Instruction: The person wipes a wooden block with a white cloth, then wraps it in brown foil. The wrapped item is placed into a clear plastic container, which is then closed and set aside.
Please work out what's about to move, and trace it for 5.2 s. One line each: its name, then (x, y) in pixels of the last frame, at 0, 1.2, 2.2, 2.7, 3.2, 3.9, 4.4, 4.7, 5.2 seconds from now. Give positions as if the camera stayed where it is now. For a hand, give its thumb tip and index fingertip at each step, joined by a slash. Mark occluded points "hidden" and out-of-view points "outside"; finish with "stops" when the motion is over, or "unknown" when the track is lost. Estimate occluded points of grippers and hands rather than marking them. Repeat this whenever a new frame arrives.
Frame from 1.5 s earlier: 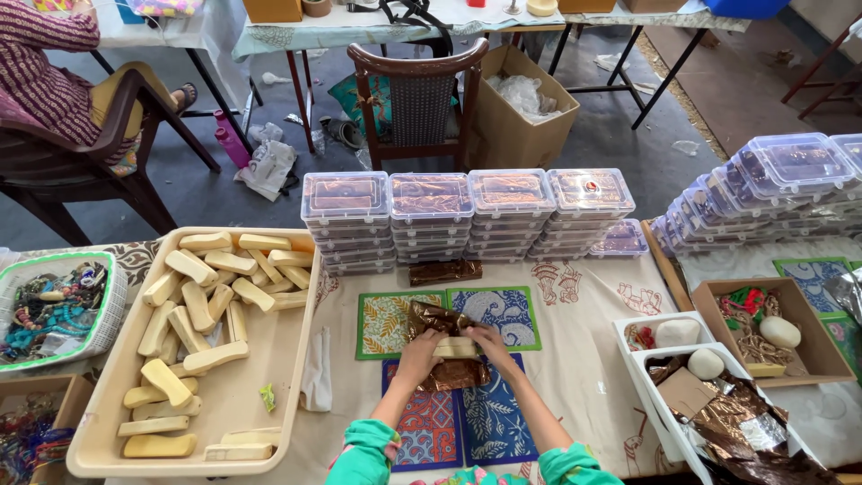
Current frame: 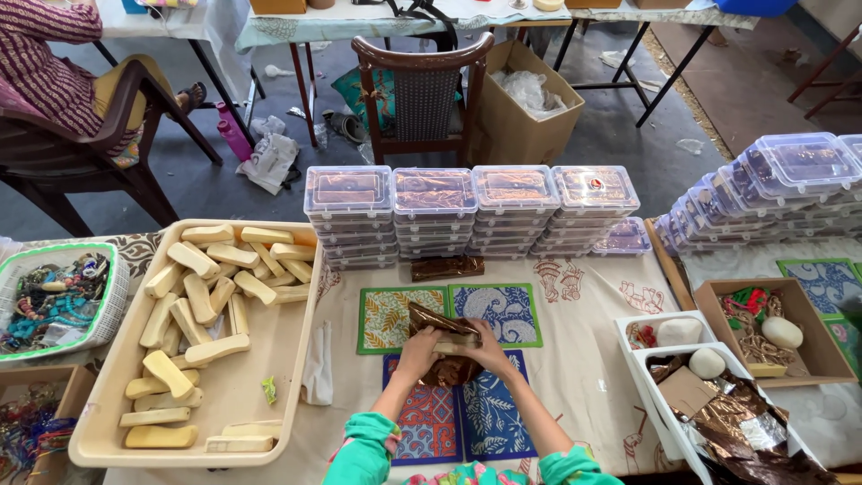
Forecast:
pale wooden block: (455, 344) (434, 341) (448, 329) (484, 375) (406, 348) (437, 307) (406, 313) (456, 352) (453, 363)
brown foil sheet: (446, 337) (532, 293) (461, 325) (515, 330) (447, 328) (424, 354) (443, 366) (434, 334) (454, 338)
left hand: (442, 355)/(443, 336) (432, 362)/(424, 333) (446, 350)/(433, 329) (478, 387)/(474, 372) (404, 360)/(401, 349) (406, 332)/(408, 323) (402, 329)/(384, 316) (447, 370)/(441, 342) (438, 372)/(441, 347)
right hand: (463, 347)/(461, 320) (552, 294)/(560, 294) (473, 318)/(465, 318) (552, 326)/(548, 326) (475, 312)/(476, 312) (462, 379)/(455, 370) (471, 393)/(467, 356) (470, 364)/(472, 350) (476, 359)/(468, 331)

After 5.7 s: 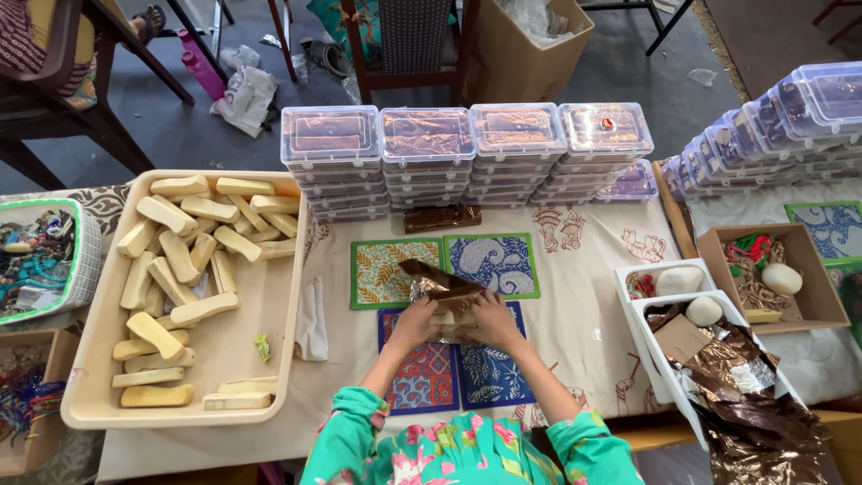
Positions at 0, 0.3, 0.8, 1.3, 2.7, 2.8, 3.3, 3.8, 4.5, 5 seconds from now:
left hand: (442, 327)/(441, 301) (439, 347)/(435, 331) (435, 339)/(433, 334) (437, 336)/(433, 330) (427, 309)/(423, 307) (433, 310)/(431, 302) (436, 329)/(439, 302) (435, 325)/(439, 298) (425, 310)/(412, 297) (415, 297)/(400, 296)
right hand: (458, 331)/(460, 301) (456, 326)/(465, 300) (454, 331)/(460, 308) (452, 330)/(450, 302) (457, 298)/(460, 296) (458, 297)/(461, 295) (457, 290)/(463, 288) (450, 324)/(448, 293) stops

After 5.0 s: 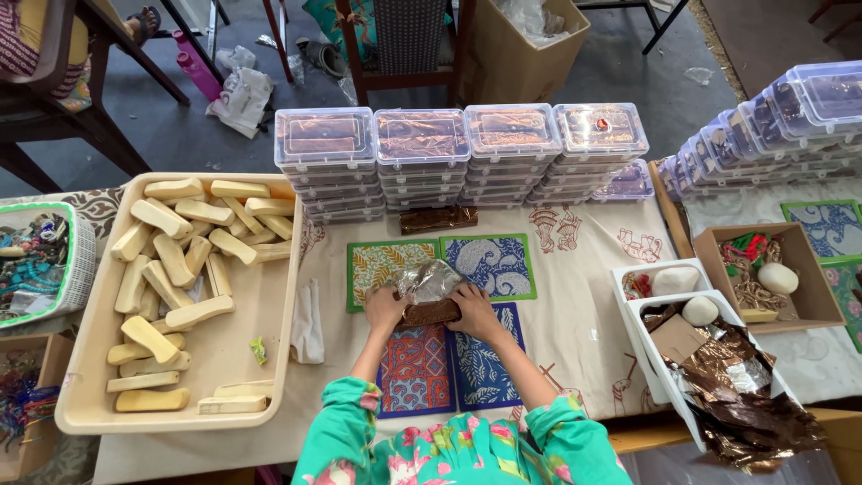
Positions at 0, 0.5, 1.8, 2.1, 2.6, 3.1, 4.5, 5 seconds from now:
brown foil sheet: (430, 295) (427, 297) (449, 308) (444, 308) (443, 303) (427, 309) (446, 298) (444, 297)
left hand: (412, 299)/(396, 299) (424, 305)/(407, 289) (440, 326)/(438, 293) (433, 319)/(438, 297) (432, 311)/(436, 291) (401, 297)/(403, 291) (437, 304)/(439, 291) (430, 310)/(435, 289)
right hand: (448, 327)/(447, 297) (448, 327)/(445, 297) (455, 304)/(455, 294) (452, 314)/(446, 296) (453, 307)/(445, 295) (451, 303)/(451, 298) stops

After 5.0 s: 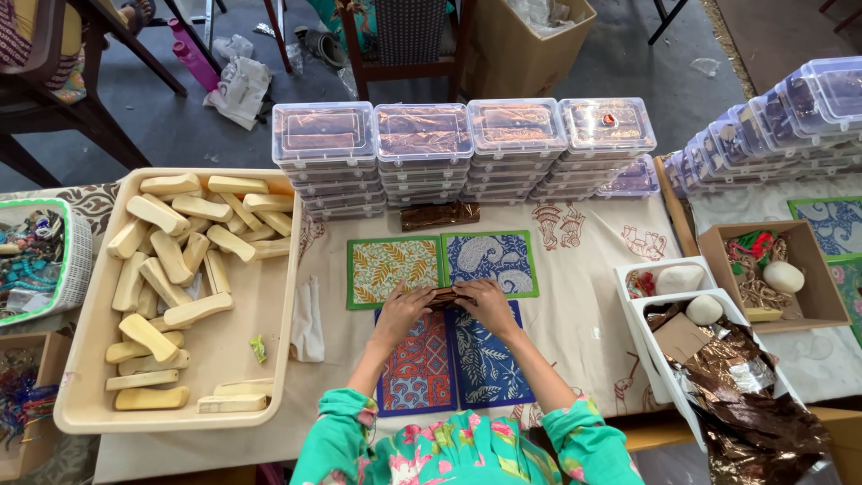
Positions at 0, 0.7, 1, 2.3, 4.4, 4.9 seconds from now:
brown foil sheet: (443, 298) (441, 234) stops
left hand: (430, 311)/(434, 289) (433, 240)/(432, 227) (428, 234)/(419, 221) (423, 302)/(408, 279) (460, 331)/(450, 295) (456, 332)/(447, 297)
right hand: (457, 300)/(454, 287) (455, 233)/(452, 224) (454, 227)/(457, 216) (458, 283)/(475, 258) unknown

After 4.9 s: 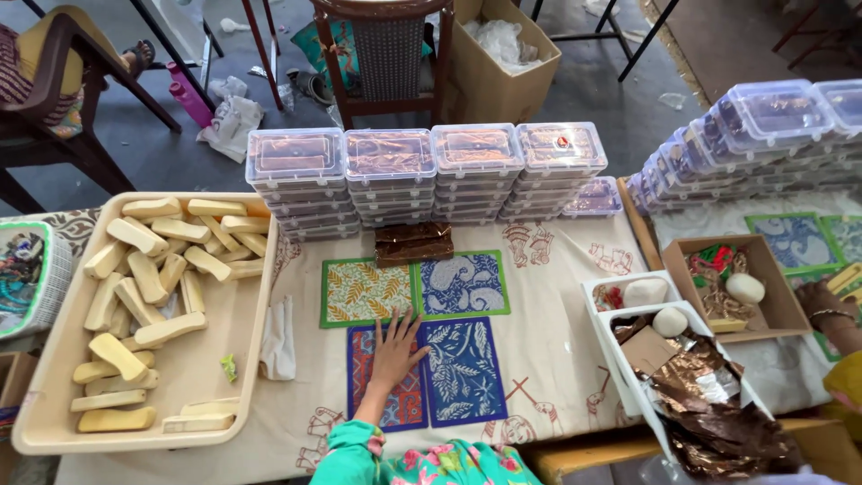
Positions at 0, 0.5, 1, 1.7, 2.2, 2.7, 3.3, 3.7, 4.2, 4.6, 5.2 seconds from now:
clear plastic container: hidden (461, 305) (423, 304) (417, 326) (414, 326) (419, 310) (433, 309) (417, 321) (412, 312) (427, 302) (427, 299)
left hand: (430, 347)/(420, 312) (421, 354)/(397, 328) (396, 348)/(378, 332) (416, 354)/(392, 329) (432, 371)/(405, 322) (432, 351)/(406, 307) (406, 326)/(401, 317) (373, 301)/(371, 298) (373, 279)/(358, 266) (336, 330)/(320, 315) (296, 344)/(294, 330)
right hand: (768, 430)/(792, 394) (488, 298)/(500, 279) (450, 306)/(463, 279) (443, 340)/(456, 316) (435, 354)/(442, 329) (458, 326)/(469, 300) (437, 306)/(476, 283) (477, 314)/(470, 302) (435, 341)/(443, 316) (440, 331)/(458, 302) (452, 331)/(454, 316)

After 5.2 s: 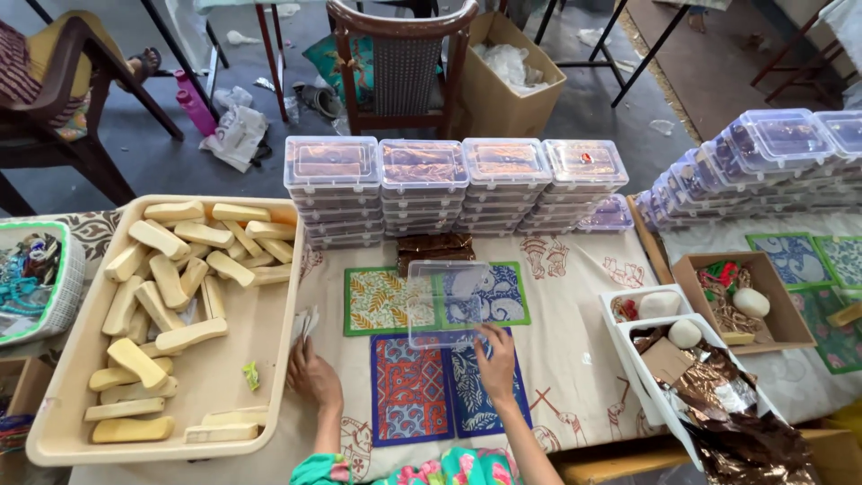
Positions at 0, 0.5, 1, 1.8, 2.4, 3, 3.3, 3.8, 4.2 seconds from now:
white cloth: (302, 331) (434, 324) (450, 302) (421, 315) (419, 313) (425, 315) (424, 308) (420, 308) (553, 295)
left hand: (315, 350)/(313, 335) (426, 332)/(417, 309) (423, 339)/(416, 318) (420, 341)/(414, 305) (422, 345)/(412, 306) (423, 342)/(414, 304) (422, 341)/(409, 305) (423, 338)/(409, 306) (412, 308)/(400, 284)
right hand: (475, 339)/(477, 323) (450, 326)/(449, 311) (459, 323)/(457, 307) (432, 331)/(424, 321) (424, 319)/(420, 310) (434, 331)/(431, 323) (436, 308)/(429, 303) (434, 323)/(429, 315) (555, 304)/(560, 285)

